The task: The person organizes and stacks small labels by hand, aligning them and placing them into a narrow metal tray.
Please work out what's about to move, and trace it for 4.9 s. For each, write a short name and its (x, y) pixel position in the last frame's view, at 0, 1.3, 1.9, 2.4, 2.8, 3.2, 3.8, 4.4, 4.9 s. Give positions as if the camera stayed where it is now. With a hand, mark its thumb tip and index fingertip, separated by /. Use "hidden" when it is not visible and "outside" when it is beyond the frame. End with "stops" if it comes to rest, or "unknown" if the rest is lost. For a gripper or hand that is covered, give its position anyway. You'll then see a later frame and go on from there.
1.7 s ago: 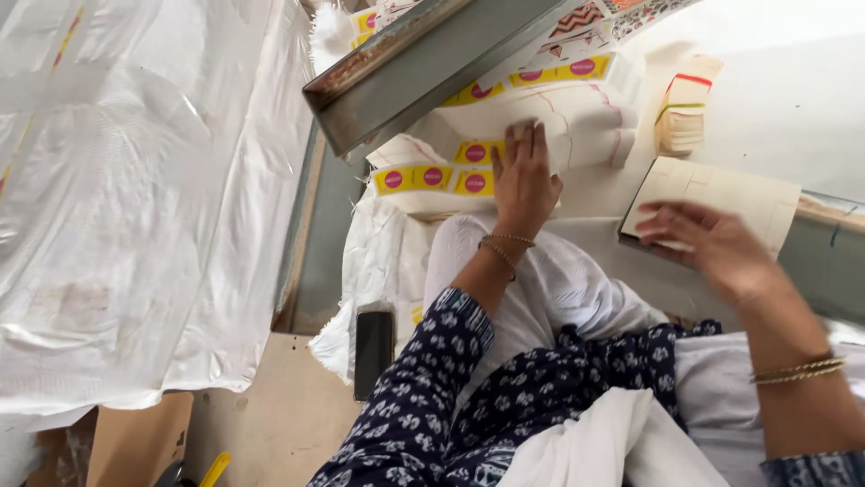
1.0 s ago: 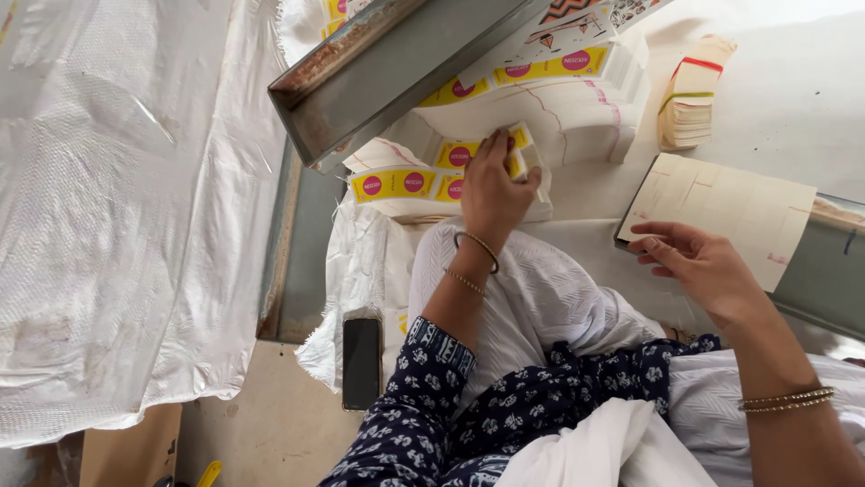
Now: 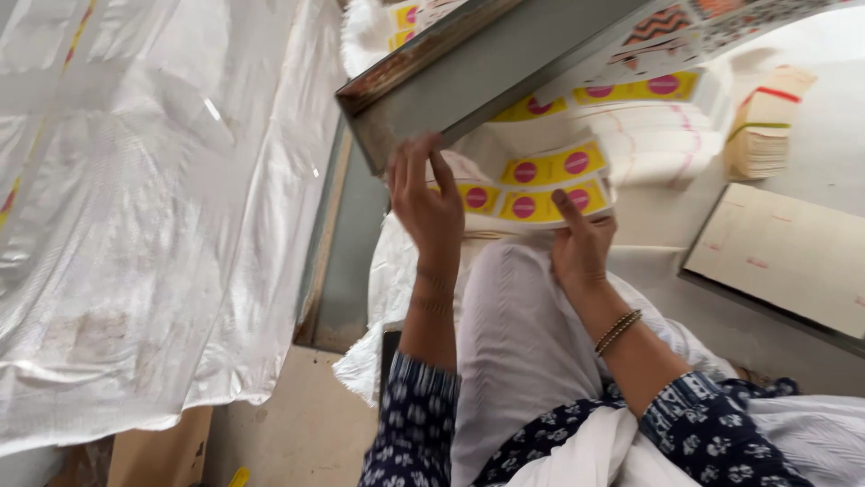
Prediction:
first bundle of yellow labels: (551, 184) (570, 188) (712, 165) (672, 332) (605, 327) (639, 320) (652, 321) (645, 328) (632, 314)
left hand: (452, 161)/(450, 137) (471, 154)/(462, 107) (471, 153)/(459, 107) (517, 235)/(504, 210) (586, 324)/(580, 309) (623, 362)/(595, 317) (628, 342)/(620, 318) (597, 319)/(600, 305) (630, 331)/(617, 307)
right hand: (556, 196)/(578, 168) (572, 183)/(593, 171) (732, 174)/(729, 157) (678, 324)/(684, 284) (630, 337)/(617, 334) (627, 340)/(649, 326) (641, 341)/(659, 330) (678, 349)/(654, 340) (667, 331)/(652, 300)

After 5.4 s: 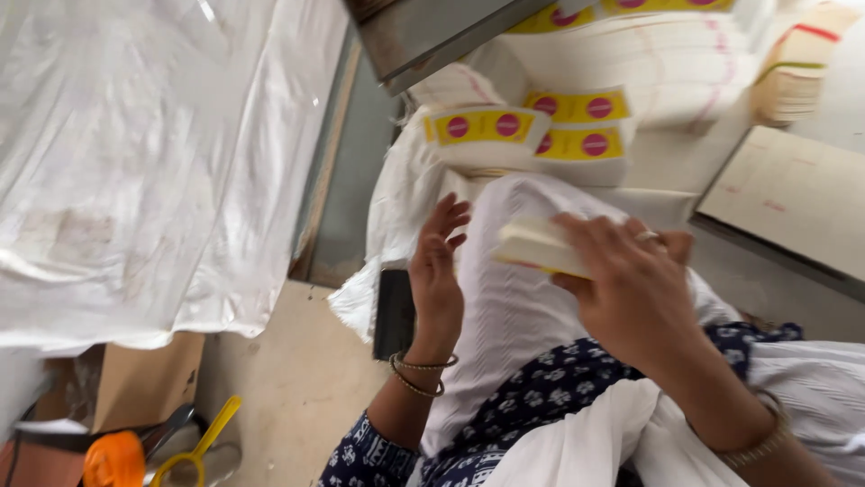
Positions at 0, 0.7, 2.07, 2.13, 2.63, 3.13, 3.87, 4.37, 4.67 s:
first bundle of yellow labels: (551, 249) (503, 244) (504, 254) (504, 255) (564, 225) outside outside outside hidden
left hand: (452, 238)/(462, 198) (431, 276)/(447, 227) (402, 264)/(411, 204) (431, 282)/(435, 207) (534, 234)/(536, 181) (779, 183)/(788, 146) outside outside (582, 157)/(589, 102)
right hand: (558, 276)/(566, 219) (510, 273)/(522, 213) (503, 276)/(528, 235) (503, 278)/(528, 235) (584, 260)/(595, 201) outside outside outside unknown

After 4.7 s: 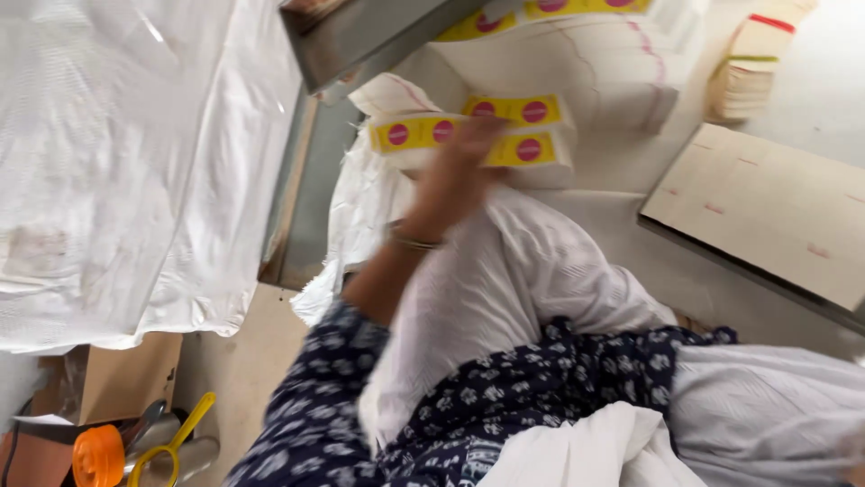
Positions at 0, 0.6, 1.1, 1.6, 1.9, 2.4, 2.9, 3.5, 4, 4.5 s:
second bundle of yellow labels: (419, 133) (424, 146) (426, 151) (427, 243) (418, 255) (424, 255) (812, 181) outside outside outside
left hand: (507, 175)/(507, 124) (378, 141)/(365, 136) (386, 147)/(374, 148) (407, 250)/(392, 224) (343, 269)/(360, 229) (409, 260)/(409, 240) (544, 177)/(541, 133) outside outside outside

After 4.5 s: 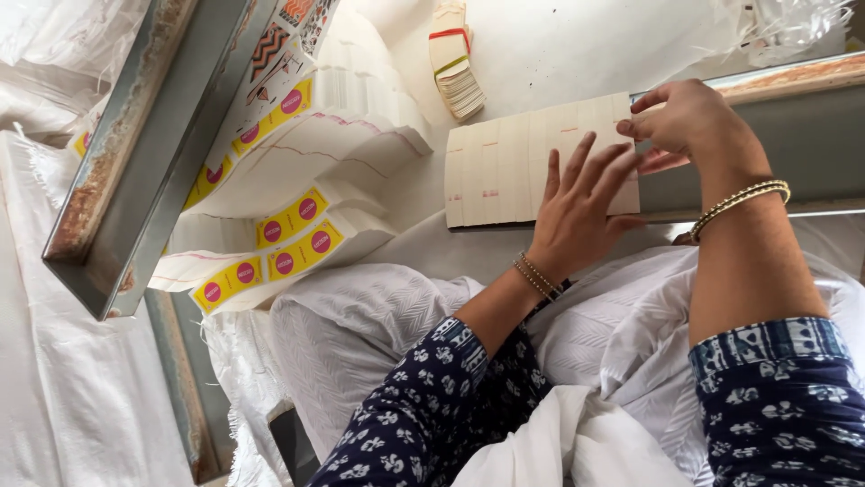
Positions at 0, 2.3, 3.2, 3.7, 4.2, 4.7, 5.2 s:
third bundle of yellow labels: (296, 235) (304, 238) (249, 224) (308, 237) (310, 235) (318, 252) (341, 226)
left hand: (641, 217)/(632, 146) (315, 243)/(298, 221) (248, 257)/(238, 245) (212, 318)/(209, 306) (234, 300)/(210, 284) (250, 292)/(233, 282) (250, 287)/(240, 283)

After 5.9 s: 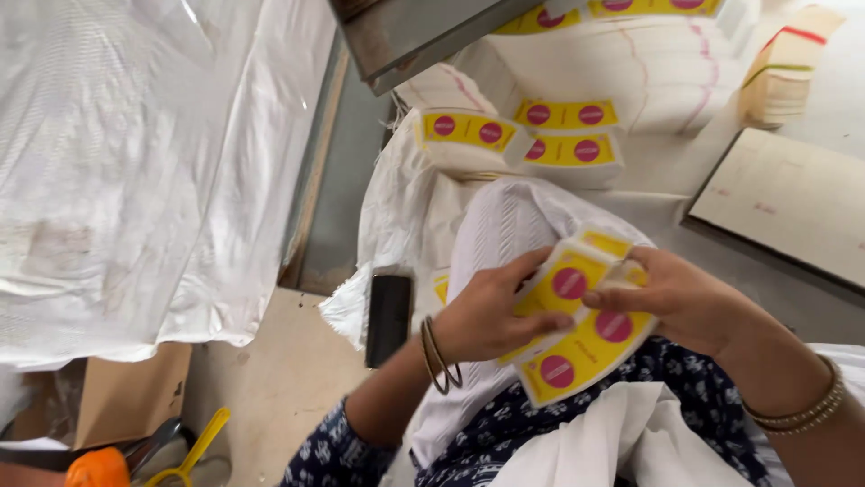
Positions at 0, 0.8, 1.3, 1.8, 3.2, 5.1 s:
third bundle of yellow labels: (581, 314) (560, 323) (553, 321) (645, 280) (499, 289) (511, 270)
left hand: (562, 321)/(552, 257) (515, 301)/(525, 293) (502, 308)/(504, 293) (451, 271)/(471, 269) (424, 262)/(442, 245) (448, 229)/(455, 213)
right hand: (605, 294)/(586, 276) (580, 302)/(571, 291) (581, 317)/(596, 295) (654, 263)/(651, 255) (503, 315)/(507, 264) (569, 314)/(581, 271)

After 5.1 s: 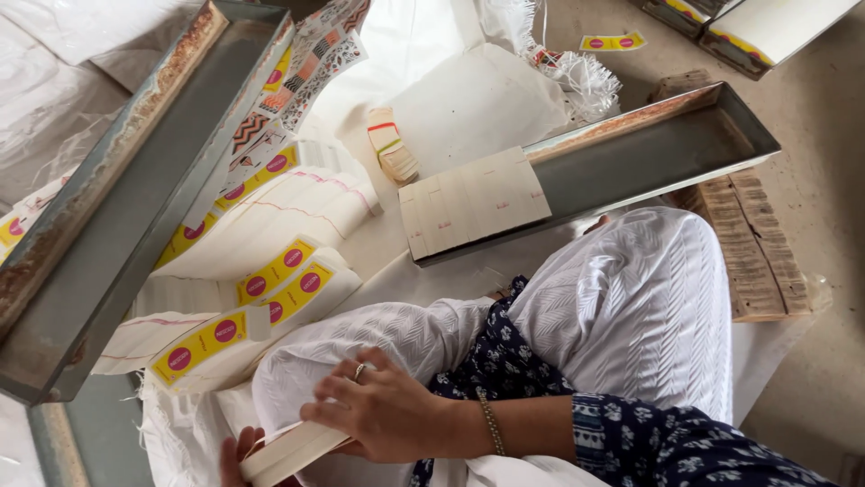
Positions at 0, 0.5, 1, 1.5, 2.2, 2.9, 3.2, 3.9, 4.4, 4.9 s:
third bundle of yellow labels: (300, 449) (295, 424) (275, 448) (253, 451) (232, 467) (256, 447) (271, 435) (267, 431) (237, 452) (256, 450)
left hand: (231, 468)/(229, 446) (305, 440)/(246, 408) (279, 472)/(227, 426) (234, 469)/(214, 438) outside/(154, 486) outside/(204, 466) outside/(219, 452) (247, 461)/(225, 427) outside/(152, 475) (253, 475)/(213, 450)
right hand: (334, 452)/(303, 419) (316, 481)/(277, 402) (319, 407)/(269, 381) (271, 466)/(241, 421) (267, 468)/(227, 440) (286, 445)/(271, 410) (295, 367)/(252, 369) (295, 436)/(271, 398) (244, 475)/(238, 422) (267, 463)/(256, 415)

